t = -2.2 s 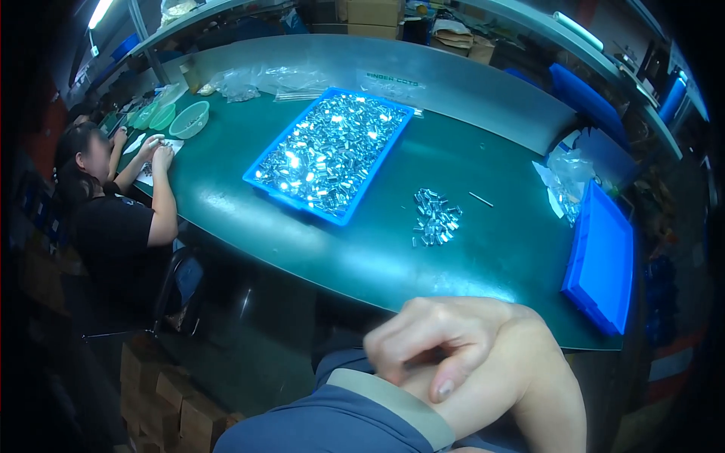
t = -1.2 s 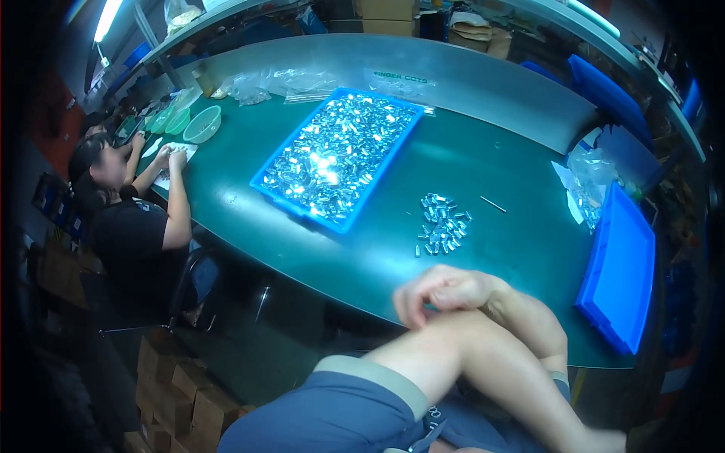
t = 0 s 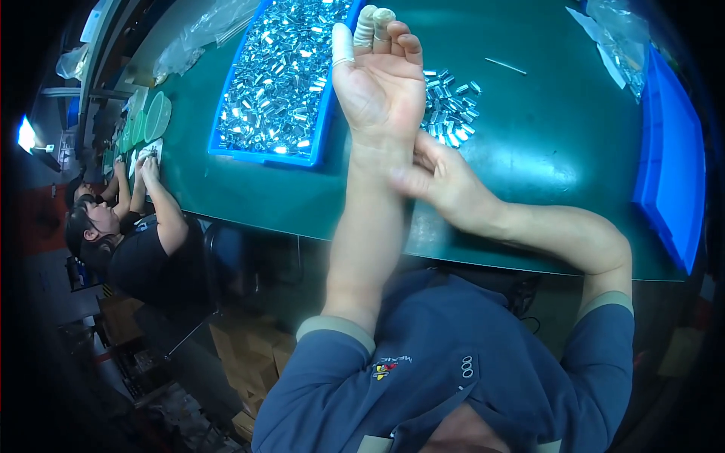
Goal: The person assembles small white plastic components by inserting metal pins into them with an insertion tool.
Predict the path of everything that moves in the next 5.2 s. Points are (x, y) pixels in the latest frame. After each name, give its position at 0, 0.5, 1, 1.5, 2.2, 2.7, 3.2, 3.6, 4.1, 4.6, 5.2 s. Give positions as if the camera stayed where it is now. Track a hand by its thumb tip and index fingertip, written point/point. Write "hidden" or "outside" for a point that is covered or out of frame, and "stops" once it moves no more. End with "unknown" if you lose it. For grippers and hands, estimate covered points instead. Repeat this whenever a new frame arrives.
thin metal pin tool: (505, 66) (505, 66) (505, 66) (505, 66) (505, 66) (498, 64) (501, 63) (508, 52) (433, 94) (446, 90) (449, 93)
small shiny metal sleeve: hidden hidden hidden hidden hidden hidden hidden hidden (411, 94) (434, 89) (417, 100)
left hand: (330, 30)/(364, 16) (337, 26)/(371, 14) (351, 23)/(383, 12) (371, 22)/(400, 17) (376, 28)/(400, 23) (470, 78)/(471, 61) (464, 95)/(469, 85) (433, 83)/(437, 74) (403, 73)/(407, 72) (422, 87)/(421, 82) (436, 100)/(432, 92)
right hand: (394, 164)/(378, 141) (401, 163)/(381, 151) (396, 162)/(381, 147) (388, 154)/(383, 133) (379, 214)/(374, 163) (513, 66)/(516, 56) (514, 66)/(521, 63) (521, 62)/(525, 60) (458, 99)/(453, 92) (465, 87)/(459, 83) (462, 96)/(452, 88)

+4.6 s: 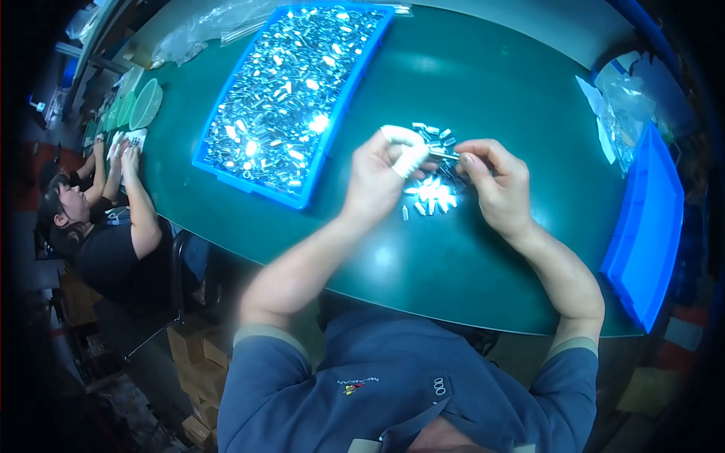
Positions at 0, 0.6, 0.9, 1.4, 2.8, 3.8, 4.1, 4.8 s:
thin metal pin tool: (445, 155) (447, 160) (446, 171) (493, 117) (450, 141) (454, 145) (471, 120) (468, 124)
small shiny metal sleeve: (433, 151) (415, 160) hidden hidden hidden hidden hidden hidden
small shiny metal sleeve: hidden hidden hidden hidden (409, 134) (431, 142) hidden hidden
left hand: (422, 148)/(421, 141) (433, 164)/(431, 154) (444, 180)/(448, 166) (383, 139)/(380, 125) (405, 113)/(410, 106) (424, 147)/(420, 137) (290, 54)/(284, 49) (388, 149)/(394, 133)
right hand: (464, 156)/(459, 149) (459, 165)/(451, 153) (462, 166)/(461, 164) (516, 113)/(503, 142) (460, 135)/(456, 149) (460, 136)/(450, 163) (488, 113)/(474, 138) (479, 117)/(468, 140)

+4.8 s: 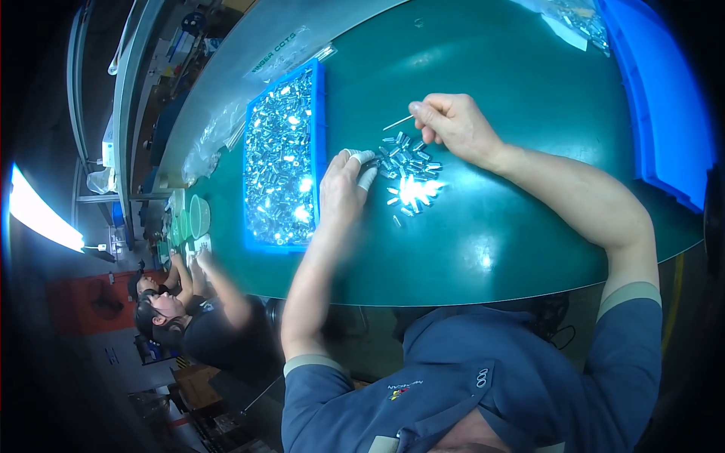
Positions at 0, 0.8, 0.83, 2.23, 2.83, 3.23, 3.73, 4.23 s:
thin metal pin tool: (400, 121) (397, 151) (396, 152) (395, 148) (382, 144) (390, 118) (395, 118) (392, 134)
small shiny metal sleeve: (373, 163) (393, 162) (392, 162) hidden hidden hidden hidden hidden
left hand: (373, 172)/(370, 157) (395, 171)/(392, 158) (392, 171)/(389, 158) (385, 162)/(380, 152) (375, 152)/(369, 144) (282, 119)/(276, 114) (379, 148)/(382, 130) (378, 155)/(375, 145)
right hand: (411, 107)/(422, 129) (397, 146)/(413, 164) (398, 145)/(413, 163) (406, 136)/(414, 148) (392, 131)/(404, 152) (404, 107)/(413, 129) (410, 107)/(417, 129) (403, 123)/(414, 142)

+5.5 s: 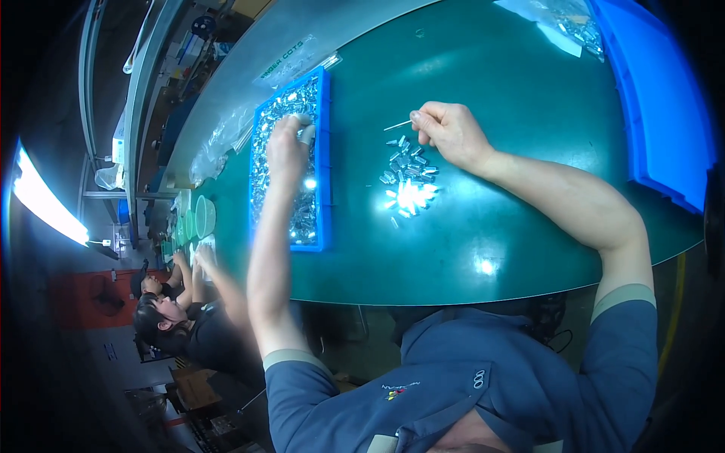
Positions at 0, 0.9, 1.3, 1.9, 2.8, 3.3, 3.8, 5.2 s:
left hand: (314, 129)/(308, 122) (396, 149)/(391, 138) (357, 131)/(354, 123) (386, 142)/(387, 126) (391, 142)/(387, 131) (407, 150)/(401, 140) (307, 125)/(302, 116) (396, 141)/(391, 132)
right hand: (414, 113)/(418, 128) (409, 127)/(418, 141) (415, 113)/(422, 133) (418, 105)/(424, 127) (411, 124)/(419, 136) (407, 132)/(420, 152) (415, 113)/(421, 137) (417, 122)/(422, 135)

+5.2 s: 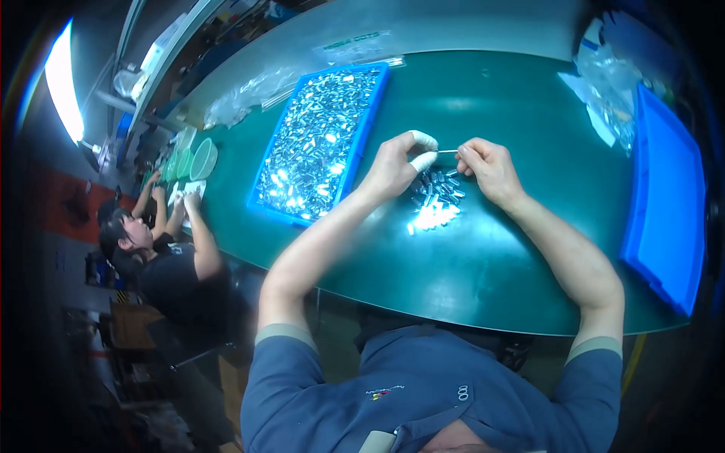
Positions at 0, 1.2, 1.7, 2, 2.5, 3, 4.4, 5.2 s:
thin metal pin tool: (446, 151) (444, 156) (438, 177) (442, 188) (441, 187) (447, 190) (437, 169) (454, 139)
small shiny metal sleeve: hidden hidden (422, 174) (424, 183) (427, 184) (429, 188) hidden hidden
left hand: (434, 156)/(432, 147) (415, 195)/(413, 180) (415, 178)/(420, 177) (413, 177)/(421, 176) (416, 179)/(425, 179) (420, 188)/(431, 185) (401, 185)/(403, 175) (413, 200)/(419, 183)
right hand: (460, 147)/(458, 160) (462, 148)/(460, 169) (453, 182)/(456, 197) (454, 190)/(457, 203) (454, 188)/(458, 200) (459, 188)/(464, 200) (458, 168)/(458, 176) (469, 139)/(469, 151)

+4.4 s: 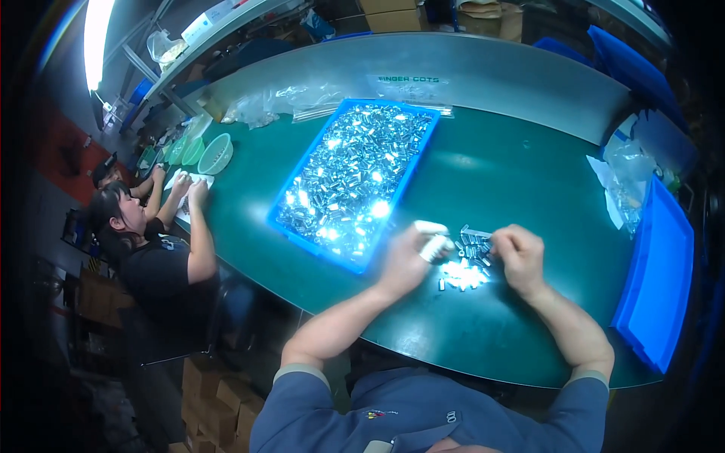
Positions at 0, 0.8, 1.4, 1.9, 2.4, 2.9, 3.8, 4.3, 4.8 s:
thin metal pin tool: (477, 232) (494, 205) (503, 214) (502, 219) (487, 247) (489, 254) (476, 255) (471, 250) (504, 219)
left hand: (442, 241)/(444, 231) (446, 255)/(455, 241) (456, 251)/(459, 245) (459, 246)/(460, 238) (464, 245)/(463, 236) (469, 257)/(468, 246) (470, 262)/(474, 251) (460, 258)/(463, 248) (451, 262)/(453, 250)
right hand: (497, 235)/(494, 242) (508, 208)/(503, 218) (516, 217)/(511, 223) (518, 223)/(513, 230) (501, 246)/(500, 250) (500, 247)/(499, 264) (487, 249)/(489, 262) (483, 243)/(480, 261) (520, 221)/(513, 230)

